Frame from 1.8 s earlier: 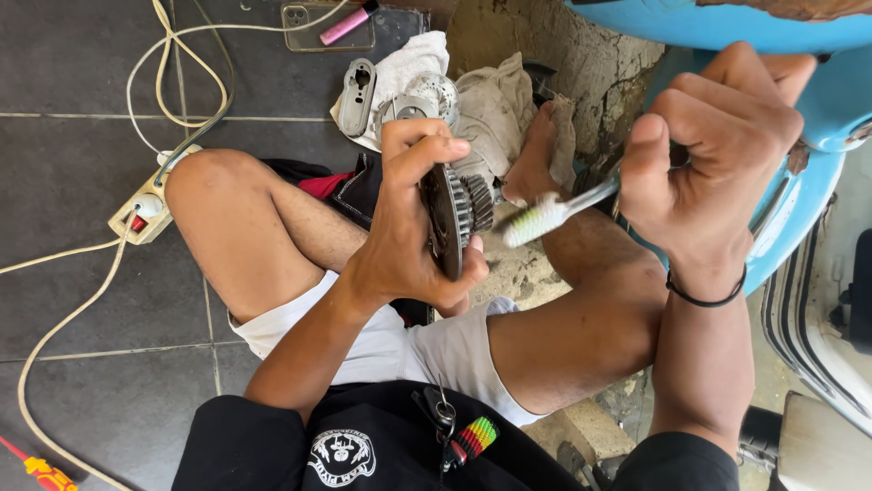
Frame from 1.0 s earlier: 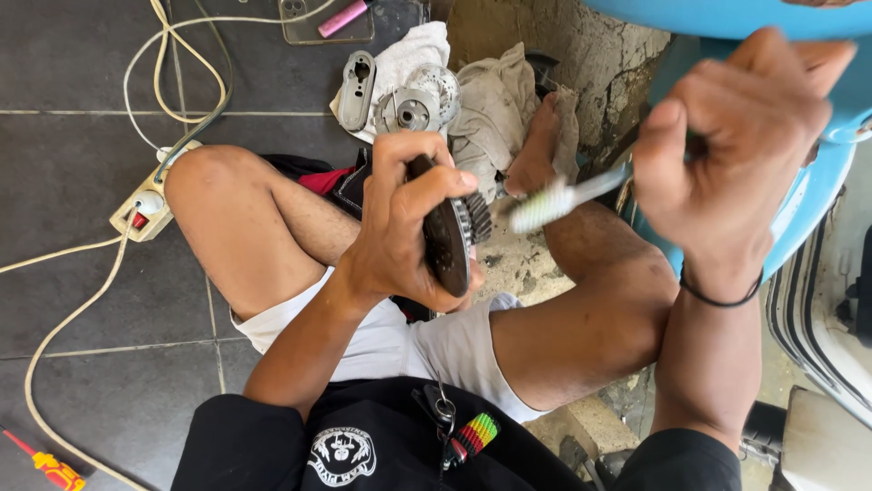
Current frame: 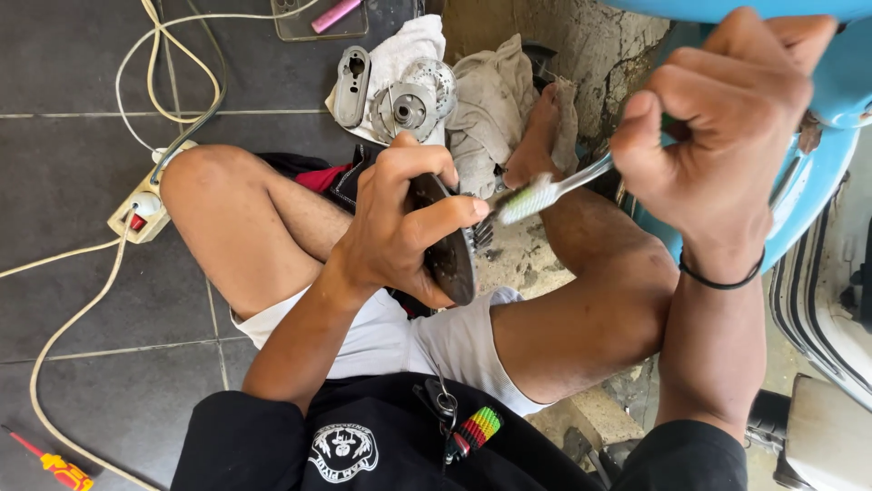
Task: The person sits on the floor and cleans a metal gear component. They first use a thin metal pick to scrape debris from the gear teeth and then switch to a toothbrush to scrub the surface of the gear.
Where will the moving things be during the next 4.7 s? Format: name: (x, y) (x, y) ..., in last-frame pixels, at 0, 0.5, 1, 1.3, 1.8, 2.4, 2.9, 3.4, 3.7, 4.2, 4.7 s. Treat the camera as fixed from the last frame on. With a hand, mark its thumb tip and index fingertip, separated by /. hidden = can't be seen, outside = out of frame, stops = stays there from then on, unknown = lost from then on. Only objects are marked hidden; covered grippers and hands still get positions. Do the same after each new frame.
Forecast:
round metal gear with flat disc: (451, 245) (456, 245) (450, 260) (455, 245) (459, 245) (459, 239) (458, 238) (457, 206) (460, 196) (461, 178) (437, 165)
green and clear toothbrush: (606, 162) (588, 165) (565, 184) (550, 218) (549, 219) (535, 216) (569, 177) (554, 190) (551, 193) (539, 204) (533, 156)
left hand: (482, 249)/(481, 204) (488, 247)/(490, 259) (487, 275)/(482, 229) (487, 288)/(477, 200) (488, 296)/(485, 178) (481, 294)/(509, 181) (472, 276)/(502, 180) (457, 261)/(480, 145) (470, 232)/(479, 141) (470, 205)/(471, 119) (374, 131)/(458, 114)
right hand: (629, 75)/(671, 157) (617, 92)/(668, 148) (575, 108)/(634, 166) (559, 138)/(611, 191) (555, 137)/(615, 188) (536, 141)/(603, 188) (575, 102)/(642, 142) (558, 113)/(626, 170) (558, 119)/(629, 169) (558, 115)/(619, 178) (558, 79)/(587, 128)

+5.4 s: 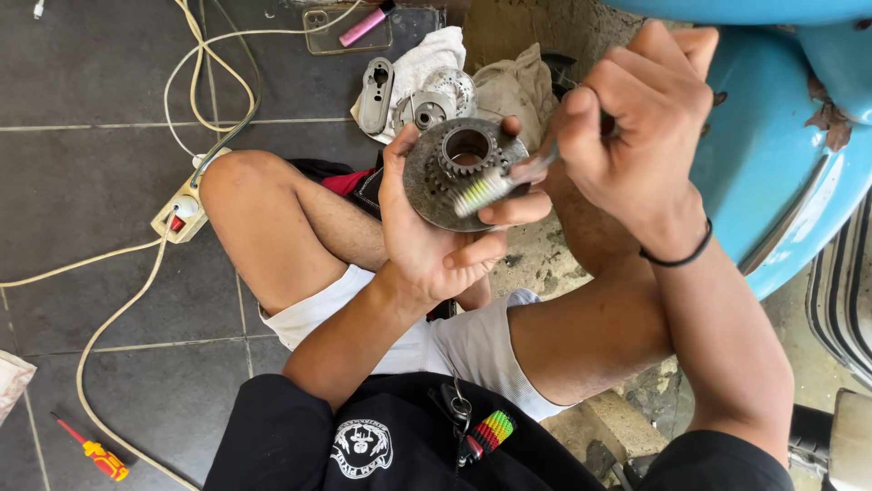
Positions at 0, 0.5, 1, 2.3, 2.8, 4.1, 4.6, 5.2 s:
round metal gear with flat disc: (463, 170) (460, 186) (452, 185) (448, 204) (448, 216) (439, 238) (457, 179) (458, 179)
green and clear toothbrush: (548, 158) (602, 133) (611, 142) (590, 147) (588, 177) (601, 146) (590, 132) (554, 141)
left hand: (411, 123)/(506, 127) (415, 126)/(513, 139) (394, 148)/(505, 146) (470, 266)/(455, 135) (486, 275)/(454, 153) (448, 316)/(453, 193) (415, 139)/(499, 138) (418, 136)/(500, 142)
right hand: (574, 79)/(602, 135) (636, 54)/(665, 117) (634, 63)/(622, 139) (613, 62)/(644, 136) (609, 91)/(647, 152) (619, 62)/(660, 137) (562, 147)/(621, 119) (521, 171)/(575, 135)

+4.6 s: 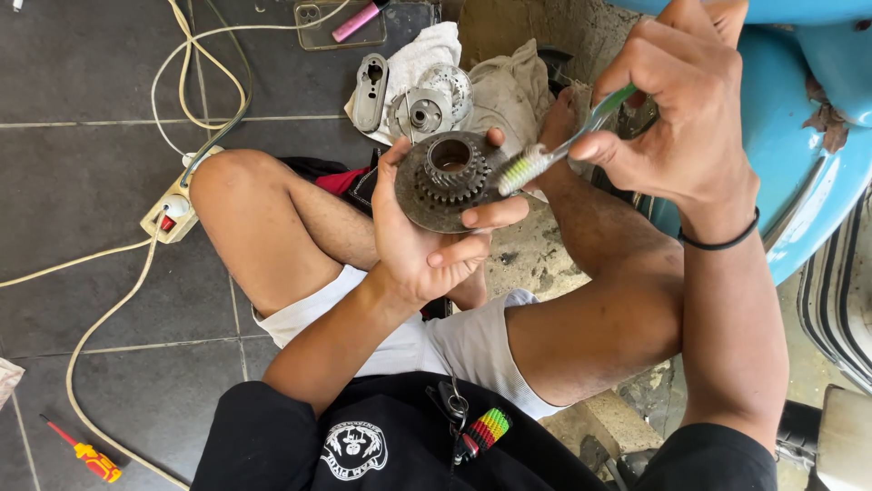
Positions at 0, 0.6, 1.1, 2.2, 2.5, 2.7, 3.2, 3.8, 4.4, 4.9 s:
round metal gear with flat disc: (450, 177) (451, 177) (443, 172) (399, 159) (390, 161) (389, 160) (371, 178) (391, 172) (402, 171) (424, 195)
green and clear toothbrush: (586, 128) (549, 137) (551, 135) (507, 170) (506, 169) (495, 196) (500, 185) (503, 184) (515, 177) (521, 197)
left hand: (406, 135)/(492, 135) (409, 132)/(493, 139) (400, 130)/(485, 136) (383, 166)/(370, 110) (388, 172)/(362, 111) (380, 181)/(355, 112) (309, 176)/(348, 113) (328, 158)/(377, 112) (332, 146)/(413, 95) (365, 140)/(490, 144)
right hand: (557, 144)/(618, 114) (515, 169)/(570, 131) (525, 157)/(578, 134) (515, 180)/(523, 171) (508, 181)/(521, 174) (509, 203)/(508, 199) (515, 200)/(512, 183) (526, 191)/(517, 181) (527, 178)/(535, 168) (547, 161)/(528, 172)

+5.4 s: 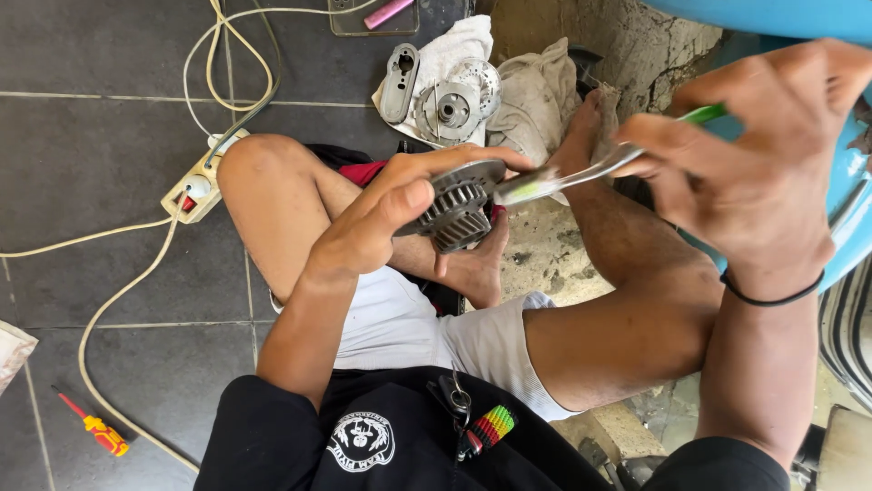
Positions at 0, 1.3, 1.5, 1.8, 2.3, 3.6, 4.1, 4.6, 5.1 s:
round metal gear with flat disc: (454, 207) (509, 195) (497, 191) (492, 198) (499, 202) (490, 194) (496, 206) (478, 209) (424, 142)
green and clear toothbrush: (613, 162) (569, 198) (611, 154) (616, 154) (586, 183) (602, 143) (547, 198) (592, 159) (556, 160)
left hand: (424, 198)/(519, 168) (531, 230)/(570, 144) (516, 222)/(557, 136) (496, 234)/(553, 142) (504, 245)/(563, 152) (464, 206)/(533, 133) (467, 233)/(547, 153) (445, 212)/(533, 149) (361, 111)/(428, 68)
right hand: (608, 133)/(616, 124) (588, 122)/(613, 171) (645, 75)/(695, 141) (648, 71)/(702, 139) (613, 106)/(641, 174) (639, 68)/(680, 142) (567, 121)/(601, 179) (626, 91)/(651, 151) (566, 156)/(571, 160)

